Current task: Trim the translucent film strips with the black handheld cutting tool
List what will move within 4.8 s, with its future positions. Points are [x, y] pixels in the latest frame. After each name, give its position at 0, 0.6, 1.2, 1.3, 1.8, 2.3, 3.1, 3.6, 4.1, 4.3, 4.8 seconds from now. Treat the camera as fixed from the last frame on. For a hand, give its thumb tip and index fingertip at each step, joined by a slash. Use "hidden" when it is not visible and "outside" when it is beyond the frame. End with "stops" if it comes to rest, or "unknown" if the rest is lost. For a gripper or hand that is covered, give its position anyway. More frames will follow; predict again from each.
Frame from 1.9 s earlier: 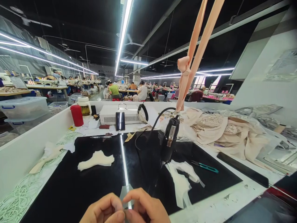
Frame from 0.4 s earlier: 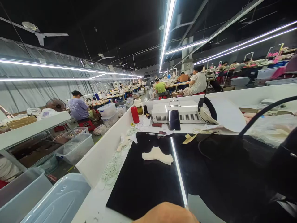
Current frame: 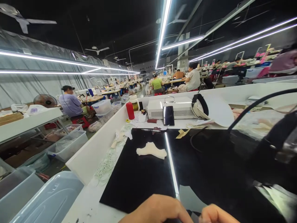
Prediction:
black handheld cutting tool: [274, 152] [274, 152] [274, 152] [274, 152] [274, 152] [274, 152] [274, 152] [274, 152] [271, 153] [270, 153] [233, 150]
translucent film piece: [189, 198] [189, 198] [190, 199] [189, 199] [188, 200] [188, 199] [190, 198] [190, 198] [196, 204] stops
translucent film strip: hidden [197, 208] [190, 194] [190, 194] [188, 195] [188, 194] [189, 193] [188, 193] [196, 199] stops

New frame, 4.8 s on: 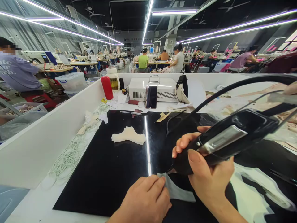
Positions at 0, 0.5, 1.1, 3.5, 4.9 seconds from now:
black handheld cutting tool: [222, 140] [231, 142] [226, 142] [269, 162] [279, 169]
translucent film piece: [169, 186] [169, 186] [170, 187] [169, 185] [186, 192]
translucent film strip: [169, 183] [169, 182] [170, 183] [170, 182] [188, 192]
left hand: [172, 198]/[165, 192] [169, 197]/[163, 191] [171, 197]/[165, 192] [172, 197]/[166, 192] [192, 209]/[191, 196]
right hand: [187, 146]/[201, 131] [194, 145]/[206, 130] [189, 146]/[202, 133] [231, 166]/[244, 152] [240, 172]/[255, 165]

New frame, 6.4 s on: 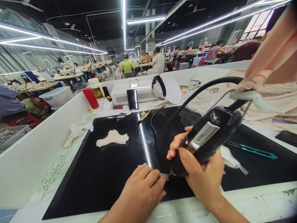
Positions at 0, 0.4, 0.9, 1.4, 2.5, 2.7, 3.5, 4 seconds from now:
black handheld cutting tool: [205, 138] [198, 140] [200, 140] [203, 139] [147, 151] [147, 151] [143, 152] [144, 154]
translucent film piece: [162, 177] [162, 177] [145, 176] [144, 178] [131, 190] [131, 189] [133, 194] [130, 194]
translucent film strip: [164, 177] [163, 176] [145, 172] [144, 174] [131, 188] [131, 188] [132, 192] [129, 192]
left hand: [166, 189]/[166, 179] [165, 190]/[166, 180] [128, 190]/[134, 179] [128, 196]/[130, 184] [126, 197]/[131, 192] [124, 202]/[130, 194] [125, 207]/[132, 199] [123, 203]/[128, 194]
right hand: [176, 145]/[187, 136] [172, 147]/[183, 137] [174, 146]/[184, 141] [176, 145]/[186, 134] [123, 166]/[135, 148] [123, 167]/[135, 148] [122, 167]/[132, 149] [121, 169]/[131, 151]

